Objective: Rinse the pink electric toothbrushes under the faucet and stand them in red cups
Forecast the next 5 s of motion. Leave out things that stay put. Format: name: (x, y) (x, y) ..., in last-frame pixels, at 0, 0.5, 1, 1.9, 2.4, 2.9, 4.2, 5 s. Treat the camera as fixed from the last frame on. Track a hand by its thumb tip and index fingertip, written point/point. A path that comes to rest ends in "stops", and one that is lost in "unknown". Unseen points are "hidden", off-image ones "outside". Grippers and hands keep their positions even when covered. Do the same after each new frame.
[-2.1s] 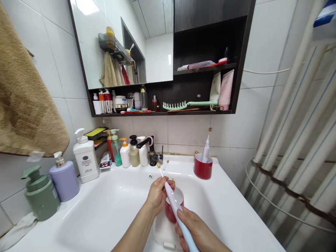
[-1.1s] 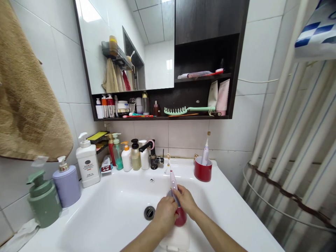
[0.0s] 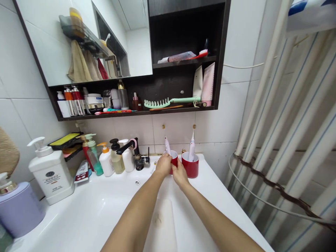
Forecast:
pink cartoon electric toothbrush: (192, 149) (192, 149) (192, 149) (185, 167) (152, 196) (143, 197) (152, 218) (154, 219)
red cup with gold ornament: (191, 165) (191, 165) (191, 165) (184, 187) (161, 218) (162, 213) stops
white and yellow toothbrush head: (194, 130) (194, 130) (194, 130) (182, 140) (144, 170) (118, 160) (133, 184) (134, 183)
left hand: (170, 164)/(173, 162) (172, 169)/(157, 140) (140, 156)/(157, 187) (155, 199)/(157, 205) (152, 197)/(149, 184) (137, 178)/(139, 174) (144, 187)/(144, 190) (143, 188)/(143, 190)
right hand: (172, 164)/(175, 157) (171, 165)/(181, 139) (178, 160)/(178, 192) (183, 188)/(182, 185) (159, 226)/(158, 226) (160, 215)/(162, 196) (155, 232)/(156, 237) (157, 233)/(157, 236)

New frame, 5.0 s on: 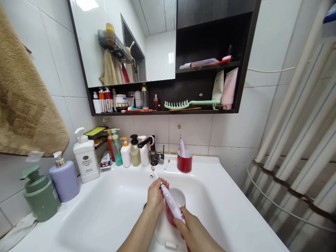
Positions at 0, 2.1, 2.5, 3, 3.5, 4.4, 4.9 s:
white and yellow toothbrush head: (155, 173) (172, 166) stops
white and yellow toothbrush head: (167, 164) (165, 166) (152, 172) (152, 174) (154, 172) (157, 172) (159, 172)
left hand: (161, 179)/(162, 180) (163, 172)/(165, 174) (156, 175)/(156, 177) (157, 174)/(156, 178) (161, 176)/(160, 180) (165, 177)/(164, 181) (166, 177)/(166, 181)

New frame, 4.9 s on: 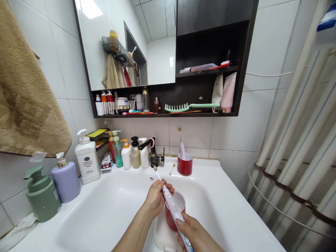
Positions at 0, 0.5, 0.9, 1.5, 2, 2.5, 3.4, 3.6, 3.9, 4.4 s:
plain pink-blue electric toothbrush: (183, 150) (183, 150) (183, 150) (183, 150) (183, 150) (183, 150) (176, 186) (182, 180) (194, 217) (179, 216)
pink cartoon electric toothbrush: (175, 211) (176, 213) (186, 204) (176, 191) (207, 163) (210, 154) (204, 152) stops
red cup with gold ornament: (185, 164) (185, 164) (185, 164) (185, 164) (185, 164) (185, 164) (183, 216) (182, 219) (179, 212) (179, 212)
red cup with gold ornament: (175, 211) (175, 211) (175, 211) (179, 220) (210, 191) (209, 175) (205, 169) stops
white and yellow toothbrush head: (180, 134) (180, 134) (180, 134) (180, 134) (180, 134) (180, 134) (174, 160) (188, 147) (173, 161) (161, 176)
white and yellow toothbrush head: (158, 174) (159, 172) (178, 158) (173, 161) (207, 141) (211, 136) (205, 134) stops
left hand: (166, 179)/(166, 184) (167, 179)/(167, 184) (174, 187)/(175, 188) (176, 220)/(180, 220) (206, 191)/(209, 192) (205, 172)/(208, 170) (182, 215)/(185, 221) (181, 226)/(186, 226) (167, 187)/(171, 187) (166, 181)/(168, 185)
right hand: (175, 215)/(173, 223) (176, 213)/(174, 221) (183, 198)/(180, 202) (175, 189)/(174, 195) (204, 167)/(203, 168) (206, 158)/(206, 156) (176, 187)/(175, 188) (181, 176)/(180, 176) (187, 193)/(183, 202) (176, 215)/(174, 218)

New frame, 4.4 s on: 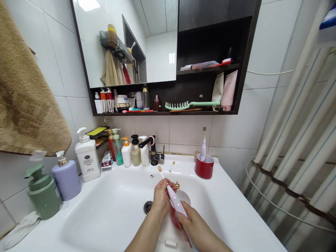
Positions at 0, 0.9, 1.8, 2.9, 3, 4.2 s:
white and yellow toothbrush head: (162, 174) (170, 164) (180, 164) stops
white and yellow toothbrush head: (172, 166) (172, 166) (163, 168) (166, 172) (166, 171) (169, 172)
left hand: (167, 178)/(168, 182) (170, 171)/(170, 173) (167, 171)/(166, 175) (172, 176)/(172, 180) (172, 176)/(172, 180) (176, 178)/(176, 183)
right hand: (177, 211)/(175, 213) (176, 217)/(173, 204) (178, 215)/(175, 207) (178, 211)/(177, 214) (179, 210)/(177, 217) (180, 208)/(182, 218)

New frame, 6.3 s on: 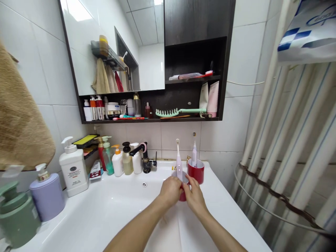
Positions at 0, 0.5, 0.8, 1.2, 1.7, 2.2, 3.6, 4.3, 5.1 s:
plain pink-blue electric toothbrush: (179, 169) (179, 154) stops
pink cartoon electric toothbrush: (194, 155) (194, 155) (194, 155) (194, 155) (194, 155) (197, 159) (169, 196) (164, 219) (163, 218)
red cup with gold ornament: (183, 190) (182, 169) (181, 170) stops
red cup with gold ornament: (196, 172) (196, 172) (196, 172) (196, 172) (196, 172) (196, 177) (165, 233) (166, 218) (166, 218)
white and yellow toothbrush head: (178, 147) (178, 137) stops
white and yellow toothbrush head: (194, 138) (194, 138) (194, 138) (194, 138) (194, 138) (199, 140) (175, 174) (149, 181) (146, 181)
left hand: (182, 190)/(182, 191) (182, 171)/(183, 170) (180, 169)/(179, 158) (190, 170)/(171, 148) (165, 163)/(175, 187) (167, 188)/(170, 203) (170, 202)/(171, 196) (156, 188)/(157, 188) (152, 186)/(153, 189)
right hand: (184, 181)/(184, 175) (185, 172)/(185, 165) (187, 172)/(191, 160) (186, 170)/(195, 147) (190, 161)/(191, 179) (196, 173)/(197, 174) (167, 226)/(163, 210) (167, 226)/(162, 223) (164, 222)/(164, 233)

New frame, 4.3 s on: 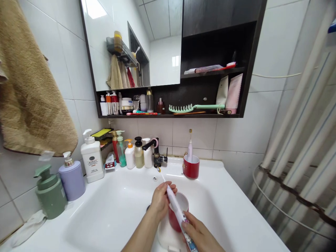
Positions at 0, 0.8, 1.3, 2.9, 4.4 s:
pink cartoon electric toothbrush: (177, 212) (177, 210) (176, 212) (182, 205) (179, 212)
white and yellow toothbrush head: (162, 175) (159, 174) (158, 175) (174, 169) (174, 169)
left hand: (168, 182)/(170, 183) (165, 180)/(166, 183) (164, 181)/(165, 183) (173, 173)/(172, 174) (162, 179)/(161, 179)
right hand: (181, 219)/(175, 216) (177, 215)/(177, 225) (177, 216)/(175, 226) (181, 223)/(178, 216) (178, 225)/(176, 223)

